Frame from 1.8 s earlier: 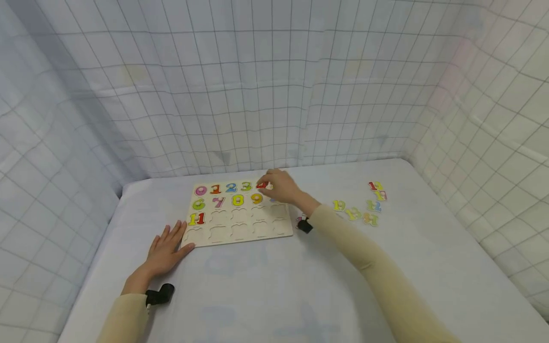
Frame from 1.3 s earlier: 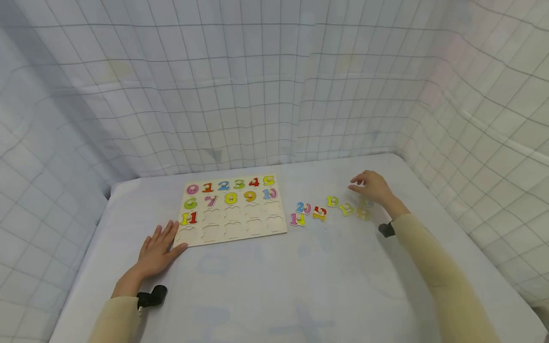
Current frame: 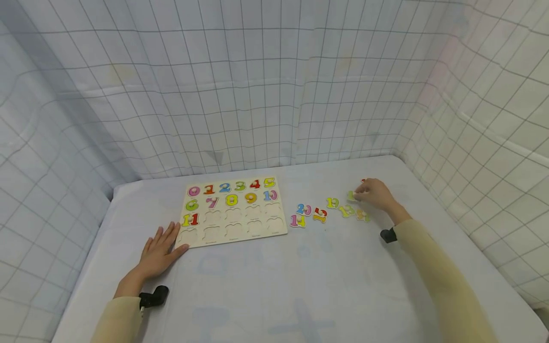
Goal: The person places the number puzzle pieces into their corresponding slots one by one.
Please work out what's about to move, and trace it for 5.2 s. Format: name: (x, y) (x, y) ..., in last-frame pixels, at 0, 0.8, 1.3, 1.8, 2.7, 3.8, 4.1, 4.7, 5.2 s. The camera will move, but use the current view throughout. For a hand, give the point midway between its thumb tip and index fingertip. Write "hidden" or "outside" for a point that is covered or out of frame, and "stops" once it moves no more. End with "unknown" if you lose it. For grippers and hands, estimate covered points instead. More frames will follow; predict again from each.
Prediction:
green and blue number 12 piece: (354, 196) (249, 200) (217, 213) (211, 218) stops
yellow and green number 13 piece: (347, 212) (347, 212) (347, 212) (347, 212) (347, 212) (346, 209) (347, 209) (326, 201) (259, 207)
right hand: (345, 194) (240, 198) (208, 211) (204, 216) (254, 197) (338, 207) (338, 208) (317, 200) (250, 206)

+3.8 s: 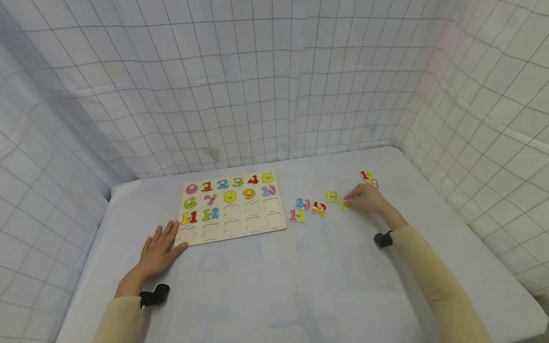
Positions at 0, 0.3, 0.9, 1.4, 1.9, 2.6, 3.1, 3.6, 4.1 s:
yellow and green number 13 piece: (345, 203) (345, 203) (324, 195) (257, 203) (233, 212) stops
right hand: (337, 201) (337, 202) (315, 195) (248, 202) (223, 210) (221, 212) (233, 201) (279, 204) (290, 216)

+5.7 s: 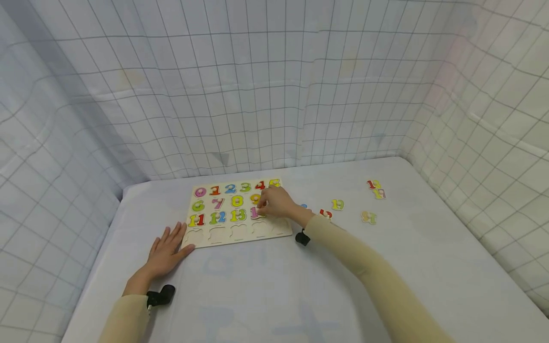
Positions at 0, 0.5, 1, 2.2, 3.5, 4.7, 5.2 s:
orange and red number 15 piece: (326, 214) (326, 214) (326, 214) (325, 216) (316, 210) (278, 209) (277, 210)
right hand: (249, 211) (250, 212) (249, 213) (314, 213) (306, 208) (269, 210) (269, 210)

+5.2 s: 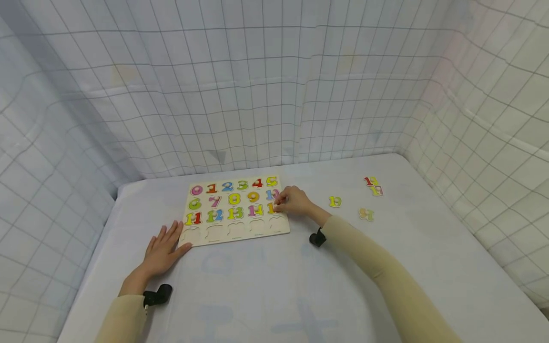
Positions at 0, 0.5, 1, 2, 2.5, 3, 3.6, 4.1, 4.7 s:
green and orange number 16 piece: hidden hidden hidden (364, 212) (358, 208) (358, 209) (338, 205) (264, 207) (200, 231)
right hand: (266, 208) (267, 208) (308, 205) (356, 212) (352, 211) (350, 209) (332, 206) (258, 207) (193, 229)

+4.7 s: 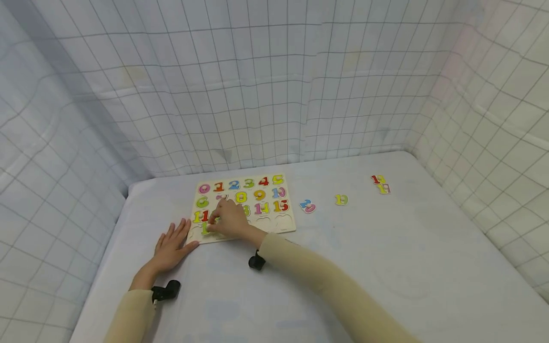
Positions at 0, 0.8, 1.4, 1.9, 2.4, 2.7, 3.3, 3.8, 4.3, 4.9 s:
green and orange number 16 piece: (208, 229) (197, 233) stops
yellow and pink number 17 piece: (383, 189) (383, 189) (383, 189) (383, 189) (383, 189) (383, 189) (384, 187) (383, 187) (383, 188) (335, 180)
right hand: (201, 227) (190, 233) (190, 233) (233, 197) (338, 168) (356, 172) (372, 184) (375, 187) (375, 186) (326, 179)

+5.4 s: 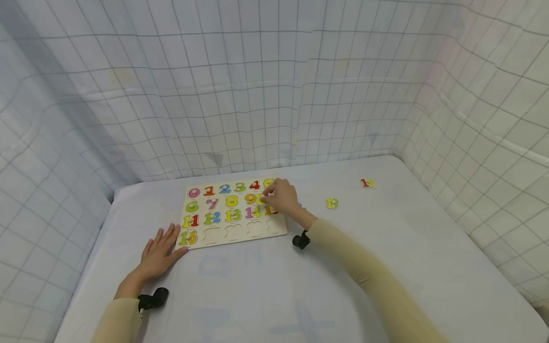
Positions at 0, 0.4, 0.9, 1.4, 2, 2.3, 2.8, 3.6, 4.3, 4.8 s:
yellow and pink number 17 piece: (263, 199) (227, 219) (214, 232) stops
red and yellow number 18 piece: (367, 183) (367, 183) (367, 183) (367, 183) (367, 183) (367, 183) (367, 183) (367, 182) (368, 183) (340, 179)
right hand: (254, 198) (218, 218) (205, 231) (202, 233) (202, 234) (208, 226) (294, 176) (358, 181) (360, 182) (332, 180)

